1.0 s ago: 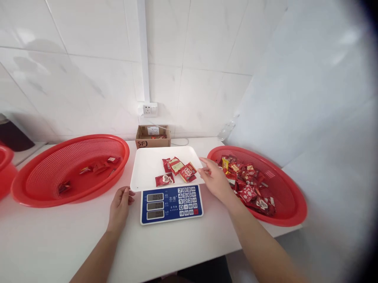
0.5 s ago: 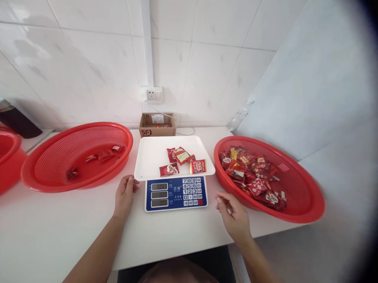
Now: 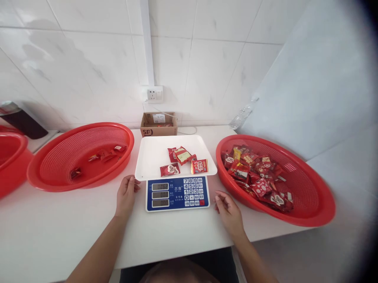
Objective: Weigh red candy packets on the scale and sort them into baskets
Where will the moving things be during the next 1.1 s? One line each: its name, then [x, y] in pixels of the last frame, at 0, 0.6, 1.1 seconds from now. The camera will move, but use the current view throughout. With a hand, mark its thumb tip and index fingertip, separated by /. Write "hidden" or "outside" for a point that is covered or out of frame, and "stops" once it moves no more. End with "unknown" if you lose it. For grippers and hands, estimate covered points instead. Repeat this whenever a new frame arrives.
dark red packet with white logo: [169, 169] [170, 170] [162, 175]
left hand: [133, 177]/[136, 178] [165, 175]/[165, 168] [172, 177]/[172, 174]

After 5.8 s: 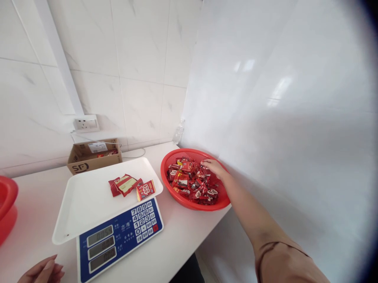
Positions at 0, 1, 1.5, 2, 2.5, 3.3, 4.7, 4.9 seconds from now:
small orange-red candy packet: hidden hidden hidden [197, 157] [119, 207] [117, 204] stops

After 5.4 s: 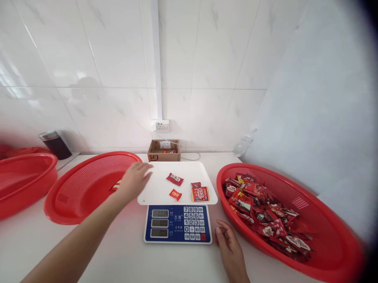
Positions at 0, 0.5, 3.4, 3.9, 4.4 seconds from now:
small dark red candy packet: [175, 179] [169, 173] hidden [102, 205] [102, 205]
left hand: [151, 172]/[153, 168] [162, 176]/[170, 173] unknown
right hand: [218, 228]/[216, 222] [218, 230]/[216, 224] [229, 187]/[230, 179] [234, 177]/[234, 174] [202, 174]/[201, 167]

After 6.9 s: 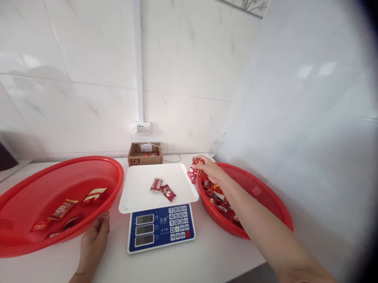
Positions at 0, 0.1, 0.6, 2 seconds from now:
red polka-dot candy packet: [193, 175] [180, 177] [169, 176] [165, 188]
red packet with round white logo: [198, 163] [186, 165] [178, 166] [170, 177]
right hand: [192, 166]/[193, 160] [180, 169]/[182, 162] [171, 171]/[173, 163] [183, 189]/[182, 188]

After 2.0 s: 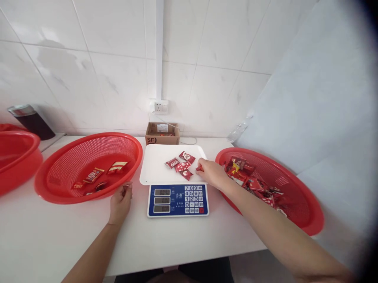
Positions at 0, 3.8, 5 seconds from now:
red packet with yellow and white picture: hidden [212, 154] [185, 157]
right hand: [199, 170]/[199, 168] [216, 154]/[218, 142] [220, 221]/[218, 214]

